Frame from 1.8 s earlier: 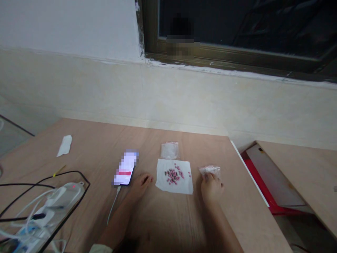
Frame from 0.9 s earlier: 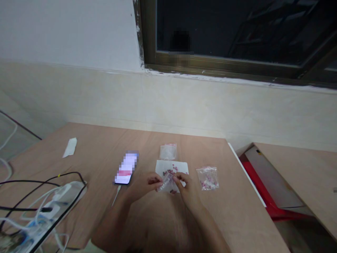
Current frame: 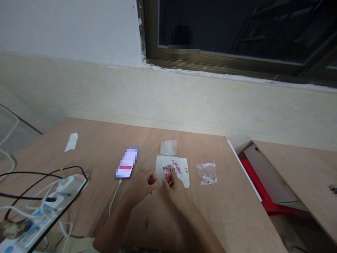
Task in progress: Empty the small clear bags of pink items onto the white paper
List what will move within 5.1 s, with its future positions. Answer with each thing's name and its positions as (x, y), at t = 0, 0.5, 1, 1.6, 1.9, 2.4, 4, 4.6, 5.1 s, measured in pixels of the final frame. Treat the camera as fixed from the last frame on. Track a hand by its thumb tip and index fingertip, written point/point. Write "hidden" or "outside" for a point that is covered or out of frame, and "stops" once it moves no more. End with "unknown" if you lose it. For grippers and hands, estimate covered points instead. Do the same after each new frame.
small clear zip bag: (160, 183) (159, 180) (159, 174) (161, 172) (161, 172) (163, 172) (164, 181) (162, 179) (168, 148)
left hand: (158, 181)/(154, 185) (155, 174)/(153, 181) (153, 173)/(152, 177) (155, 169)/(153, 172) (156, 168)/(154, 173) (160, 169)/(156, 176) (164, 171)/(163, 176) (155, 169)/(157, 172) (152, 172)/(152, 177)
right hand: (165, 182)/(165, 183) (164, 176)/(162, 176) (167, 176)/(168, 181) (168, 174)/(168, 179) (168, 174)/(169, 179) (169, 174)/(168, 176) (167, 170)/(168, 175) (166, 175)/(169, 181) (184, 155)/(187, 153)

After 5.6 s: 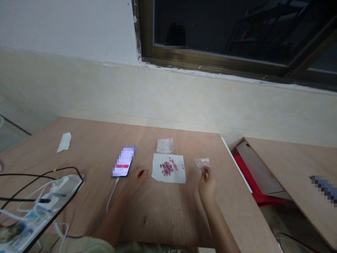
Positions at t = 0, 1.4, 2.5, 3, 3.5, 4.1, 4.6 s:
small clear zip bag: (202, 165) (159, 178) (157, 170) (158, 168) (159, 167) (159, 168) (160, 172)
left hand: (148, 170)/(150, 173) (155, 176)/(152, 180) (151, 171)/(149, 173) (153, 166)/(149, 170) (155, 163)/(151, 167) (154, 170)/(151, 173) (159, 163)/(160, 166)
right hand: (203, 170)/(200, 168) (165, 177)/(167, 181) (164, 172)/(166, 176) (165, 171)/(166, 173) (166, 171)/(167, 171) stops

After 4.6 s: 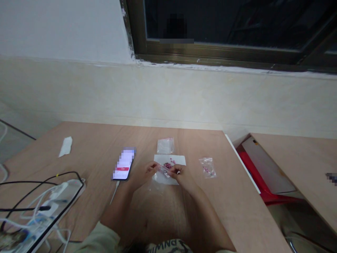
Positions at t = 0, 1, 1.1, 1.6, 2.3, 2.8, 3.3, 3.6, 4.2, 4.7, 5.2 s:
small clear zip bag: (160, 176) (162, 175) (163, 175) (165, 167) (165, 146) stops
small clear zip bag: (207, 167) (207, 167) (207, 167) (207, 167) (206, 164) (166, 185) (163, 178) (156, 181) (157, 184) (159, 181) (157, 173)
left hand: (159, 167)/(160, 169) (161, 169)/(160, 174) (161, 169)/(162, 173) (150, 169)/(153, 173) (149, 176)/(150, 179) (158, 182)/(163, 179) (157, 184)/(157, 187) (157, 181)/(156, 184) (153, 180)/(150, 186) (152, 178)/(152, 185) (151, 173)/(150, 175)
right hand: (167, 172)/(170, 174) (165, 168)/(165, 170) (165, 167)/(166, 170) (166, 164)/(168, 169) (205, 166)/(205, 165) (172, 180)/(171, 184) (170, 175)/(172, 173) (157, 177)/(161, 182) (163, 182)/(164, 183) (162, 176)/(161, 175) (165, 174)/(167, 178)

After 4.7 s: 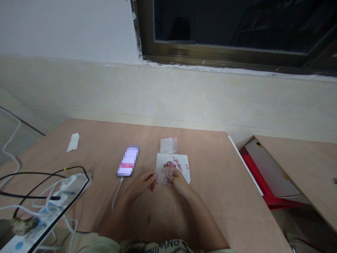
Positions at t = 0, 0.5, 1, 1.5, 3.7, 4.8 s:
small clear zip bag: (163, 177) (161, 170) (163, 169) (162, 168) (166, 178) (168, 145)
left hand: (156, 174)/(155, 182) (154, 170)/(153, 172) (157, 168)/(153, 172) (157, 168)/(153, 172) (157, 169)/(159, 172) (152, 179)/(154, 182)
right hand: (165, 173)/(165, 172) (168, 172)/(170, 176) (170, 172)/(170, 175) (172, 169)/(171, 171) (170, 174)/(173, 180) (191, 175)/(190, 180)

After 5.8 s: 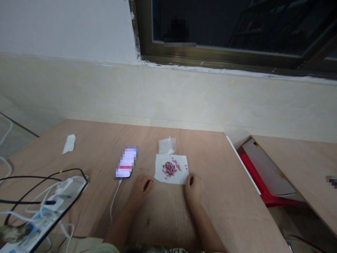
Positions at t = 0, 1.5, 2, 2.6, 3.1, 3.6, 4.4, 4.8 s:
small clear zip bag: (167, 145) (167, 145) (167, 145) (167, 145) (166, 146) (174, 143) (154, 191) (152, 184)
left hand: (151, 181)/(153, 184) (152, 181)/(153, 184) (152, 181)/(153, 183) (151, 181)/(153, 184) (151, 181)/(153, 184) (151, 180)/(153, 183) (155, 188)/(150, 191) (148, 180)/(145, 184)
right hand: (190, 176)/(189, 180) (190, 176)/(189, 180) (190, 176)/(189, 180) (168, 150)/(172, 149) (167, 150)/(169, 151) (179, 147)/(176, 147) (155, 185)/(157, 190) (159, 183)/(162, 188)

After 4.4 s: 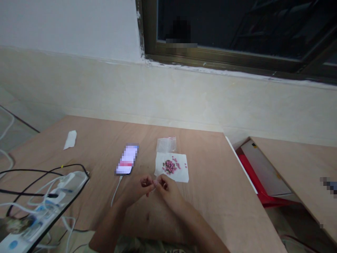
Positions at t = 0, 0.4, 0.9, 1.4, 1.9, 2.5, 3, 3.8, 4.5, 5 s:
small clear zip bag: (155, 187) (153, 180) (158, 180) (155, 176) (160, 170) (161, 172) (159, 168) (158, 170) (157, 174) (161, 175)
left hand: (155, 184)/(151, 188) (149, 176)/(146, 180) (158, 187)/(162, 171) (159, 181)/(159, 167) (162, 177)/(163, 163) (164, 178)/(163, 165) (161, 174)/(160, 161) (159, 176)/(158, 165) (160, 180)/(158, 167) (165, 180)/(164, 167)
right hand: (156, 181)/(158, 186) (160, 179)/(163, 185) (162, 174)/(164, 182) (186, 167)/(186, 167) (177, 164)/(176, 163) (169, 165)/(169, 165) (174, 156)/(173, 157) (174, 174)/(176, 169) (178, 199)/(172, 194) (168, 171)/(168, 170)

